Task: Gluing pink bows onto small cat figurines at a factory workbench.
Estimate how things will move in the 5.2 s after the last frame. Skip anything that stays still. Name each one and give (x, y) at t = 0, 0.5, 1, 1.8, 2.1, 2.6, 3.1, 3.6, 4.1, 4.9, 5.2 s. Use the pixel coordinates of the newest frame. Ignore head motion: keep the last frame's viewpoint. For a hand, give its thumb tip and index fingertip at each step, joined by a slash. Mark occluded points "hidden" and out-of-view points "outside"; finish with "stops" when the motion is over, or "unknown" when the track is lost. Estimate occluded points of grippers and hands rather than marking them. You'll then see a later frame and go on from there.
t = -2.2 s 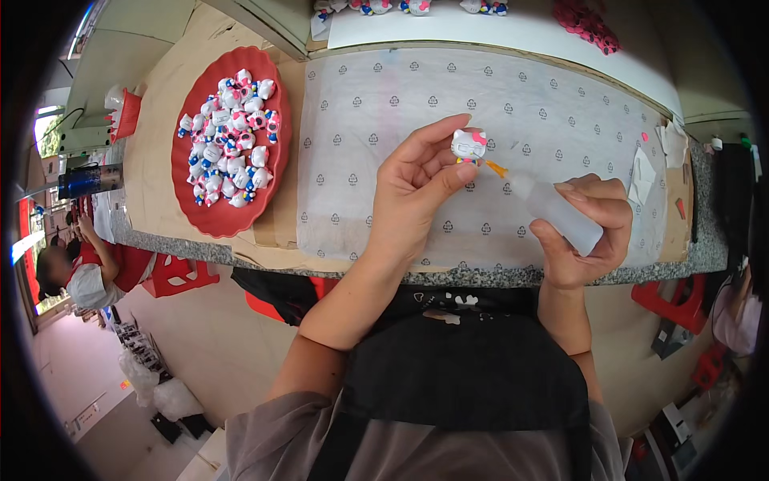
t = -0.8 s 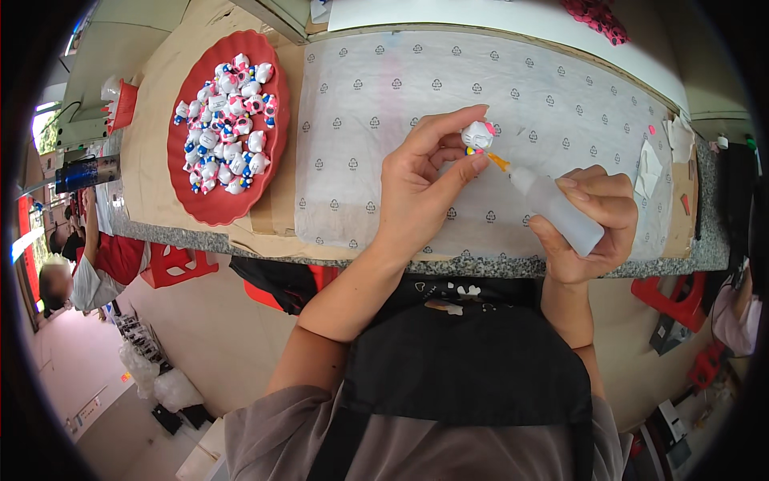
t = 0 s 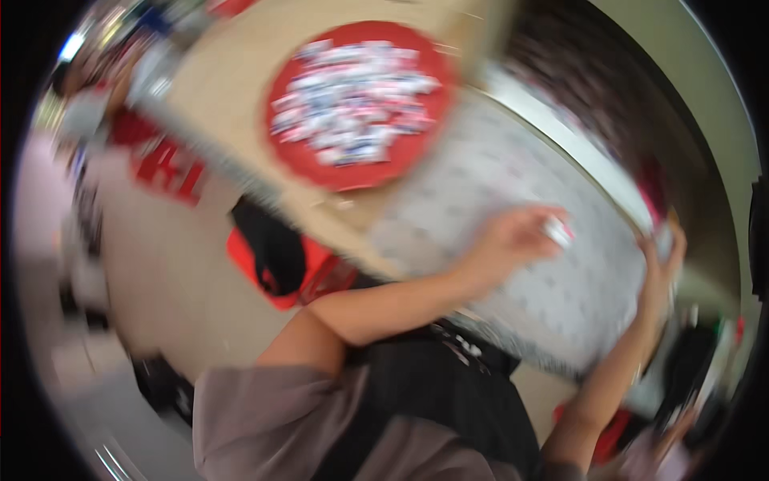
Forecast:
translucent glue bottle with orange nozzle: (664, 244) (641, 266) (608, 292) (601, 315) (595, 308) (593, 304) (592, 307) (595, 310) (595, 318) (597, 306) (604, 304)
white cat figurine: (558, 231) (595, 228) (559, 232) (563, 257) (564, 264) (569, 271) (568, 283) (576, 284) (571, 292) hidden hidden
tiny pink sunglasses piece: hidden hidden (593, 264) (576, 285) (565, 279) (567, 280) (567, 291) hidden hidden hidden hidden
left hand: (556, 249)/(563, 214) (593, 251)/(603, 217) (557, 250)/(566, 215) (557, 274)/(571, 242) (554, 278)/(574, 251) (562, 279)/(575, 257) (561, 288)/(574, 271) (563, 287)/(580, 275) (566, 302)/(576, 288) (574, 124)/(593, 116) (577, 237)/(587, 212)
right hand: (652, 242)/(665, 224) (659, 196)/(669, 187) (606, 273)/(603, 270) (579, 293)/(586, 289) (572, 286)/(577, 285) (567, 287)/(582, 275) (562, 292)/(576, 278) (568, 293)/(581, 277) (563, 301)/(578, 291) (581, 304)/(616, 286) (597, 310)/(613, 283)

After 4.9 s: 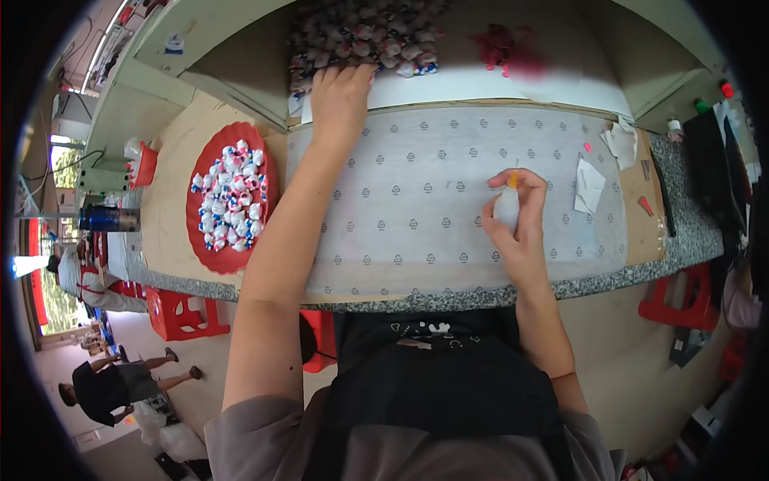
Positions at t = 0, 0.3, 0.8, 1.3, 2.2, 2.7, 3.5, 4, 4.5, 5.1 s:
translucent glue bottle with orange nozzle: (507, 208) (503, 202) (521, 218) (491, 234) (492, 237) (489, 239) (540, 79) (517, 137) (494, 206) (483, 207)
white cat figurine: hidden (402, 160) (417, 185) (425, 189) (428, 192) (429, 197) (415, 188) (411, 188) (427, 192) (429, 204)
tiny pink sunglasses piece: hidden hidden hidden hidden hidden hidden hidden (478, 136) (442, 207) (433, 213)
left hand: (367, 88)/(372, 67) (418, 171)/(414, 143) (421, 201)/(414, 167) (425, 204)/(419, 171) (429, 207)/(425, 173) (435, 217)/(430, 180) (416, 203)/(411, 169) (412, 205)/(409, 171) (426, 211)/(422, 179) (428, 218)/(426, 191)
right hand: (487, 220)/(512, 173) (497, 214)/(497, 175) (497, 225)/(531, 199) (460, 247)/(497, 219) (462, 247)/(498, 222) (458, 250)/(494, 224) (526, 88)/(526, 68) (484, 136)/(486, 128) (451, 212)/(456, 203) (443, 212)/(453, 193)

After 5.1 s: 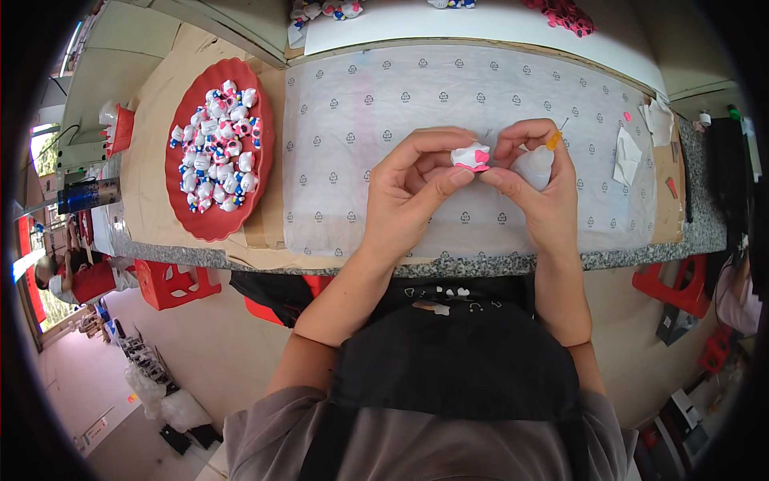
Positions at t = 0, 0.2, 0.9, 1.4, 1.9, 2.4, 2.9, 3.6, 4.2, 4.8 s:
translucent glue bottle with orange nozzle: (535, 166) (534, 171) (533, 182) (535, 176) (546, 190) (559, 169) (548, 152) (587, 175) (543, 198) (547, 200)
white cat figurine: (470, 156) (474, 164) (484, 177) (484, 164) (493, 178) hidden hidden hidden hidden hidden
white cat figurine: hidden hidden hidden hidden hidden hidden outside (449, 134) stops
tiny pink sunglasses piece: (475, 168) (478, 176) (488, 188) (489, 175) hidden hidden hidden hidden hidden hidden
left hand: (468, 174)/(466, 140) (471, 181)/(470, 146) (474, 192)/(480, 166) (473, 177)/(480, 152) (485, 192)/(486, 165) (222, 166)/(194, 149) (441, 10)/outside (450, 147)/(450, 114) (456, 157)/(448, 112) (458, 159)/(450, 114)
right hand: (488, 167)/(499, 146) (486, 182)/(487, 151) (485, 194)/(487, 158) (487, 185)/(490, 155) (499, 189)/(506, 161) (512, 172)/(519, 116) (537, 169)/(550, 131) (553, 182)/(589, 154) (493, 210)/(549, 178) (499, 207)/(553, 180)

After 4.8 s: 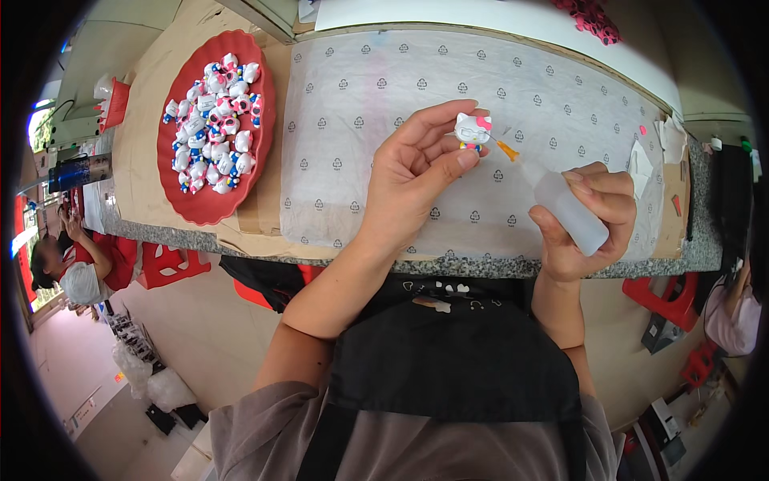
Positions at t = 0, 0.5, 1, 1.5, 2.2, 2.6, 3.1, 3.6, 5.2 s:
translucent glue bottle with orange nozzle: (567, 210) (564, 213) (569, 208) (633, 23) (619, 148) (571, 181) (553, 178) (542, 182) (569, 207)
white cat figurine: (472, 130) (476, 136) (474, 134) (455, 125) (465, 123) (477, 137) (487, 146) (490, 162) (514, 189)
tiny pink sunglasses piece: hidden hidden hidden hidden (561, 133) (499, 170) (488, 159) (491, 176) hidden
left hand: (476, 156)/(470, 107) (481, 165)/(476, 113) (476, 160)/(474, 112) (462, 149)/(452, 100) (467, 150)/(459, 101) (478, 163)/(474, 114) (488, 173)/(484, 126) (482, 182)/(481, 142) (502, 206)/(507, 176)
right hand: (516, 212)/(576, 191) (512, 215)/(573, 192) (524, 213)/(581, 189) (619, 24)/(625, 14) (569, 134)/(569, 117) (519, 169)/(523, 160) (509, 160)/(515, 155) (490, 185)/(501, 135) (511, 205)/(524, 170)

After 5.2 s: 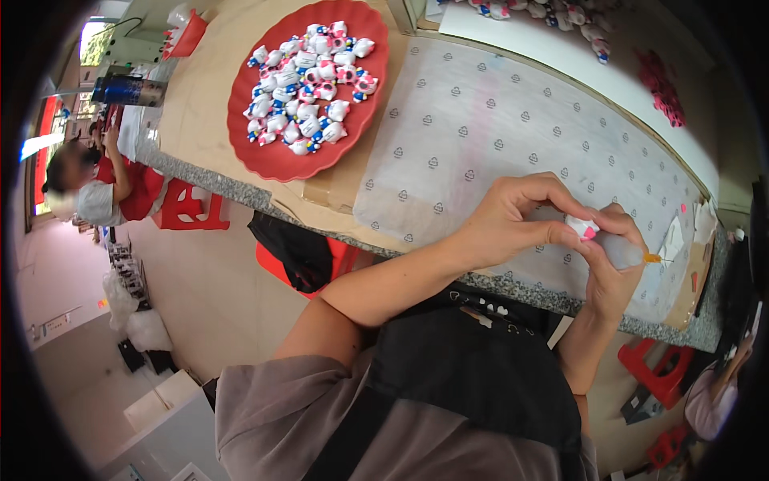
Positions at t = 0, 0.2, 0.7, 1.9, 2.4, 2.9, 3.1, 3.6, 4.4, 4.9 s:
translucent glue bottle with orange nozzle: (620, 251) (614, 232) (643, 229) (641, 247) (626, 249) stops
white cat figurine: (582, 226) (575, 212) hidden hidden hidden hidden hidden hidden hidden hidden
white cat figurine: (600, 49) (600, 49) (600, 49) (549, 150) (553, 160) (553, 161) stops
left hand: (570, 238)/(581, 214) (567, 226)/(578, 203) (548, 53)/(571, 37) (552, 175)/(552, 127) (556, 182)/(557, 136) (556, 185)/(557, 139) (557, 187)/(558, 141) (556, 189)/(559, 143) (555, 191)/(557, 144) (554, 195)/(559, 148)
right hand: (573, 239)/(591, 213) (568, 229)/(581, 200) (614, 213)/(631, 178) (611, 250)/(658, 235) (582, 251)/(640, 239) (586, 245)/(642, 240) (585, 247)/(641, 241) (582, 248)/(641, 243) (588, 251)/(644, 241) (581, 251)/(641, 243)

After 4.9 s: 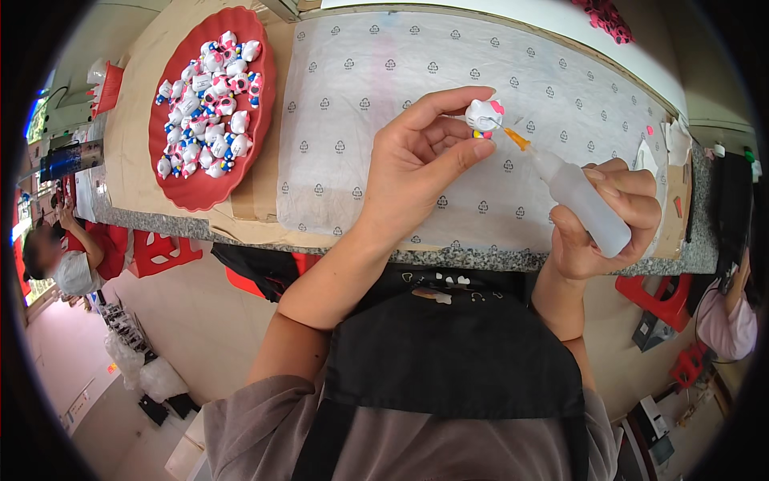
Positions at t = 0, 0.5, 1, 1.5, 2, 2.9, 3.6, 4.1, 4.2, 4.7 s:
translucent glue bottle with orange nozzle: (586, 207) (582, 206) (656, 96) (645, 49) (583, 173) (573, 173) (561, 182) (564, 186) (565, 184) (572, 181)
white cat figurine: (484, 117) (482, 115) (455, 106) (467, 111) (493, 125) (506, 148) (510, 156) (515, 166) (516, 165) (520, 159)
tiny pink sunglasses piece: hidden hidden hidden (612, 33) (512, 155) (507, 161) (510, 168) (519, 177) (518, 177) (520, 169)
left hand: (488, 150)/(484, 95) (487, 145)/(485, 92) (466, 132)/(454, 78) (472, 138)/(467, 85) (492, 154)/(494, 103) (503, 172)/(513, 133) (501, 175)/(516, 135) (505, 175)/(522, 148) (505, 172)/(521, 145) (506, 175)/(523, 137)
right hand: (530, 211)/(606, 190) (525, 208)/(599, 191) (642, 92)/(644, 76) (615, 42)/(617, 35) (525, 162)/(537, 153) (518, 172)/(535, 166) (507, 183)/(522, 143) (513, 185)/(526, 156) (513, 184)/(525, 155) (521, 176)/(527, 143)

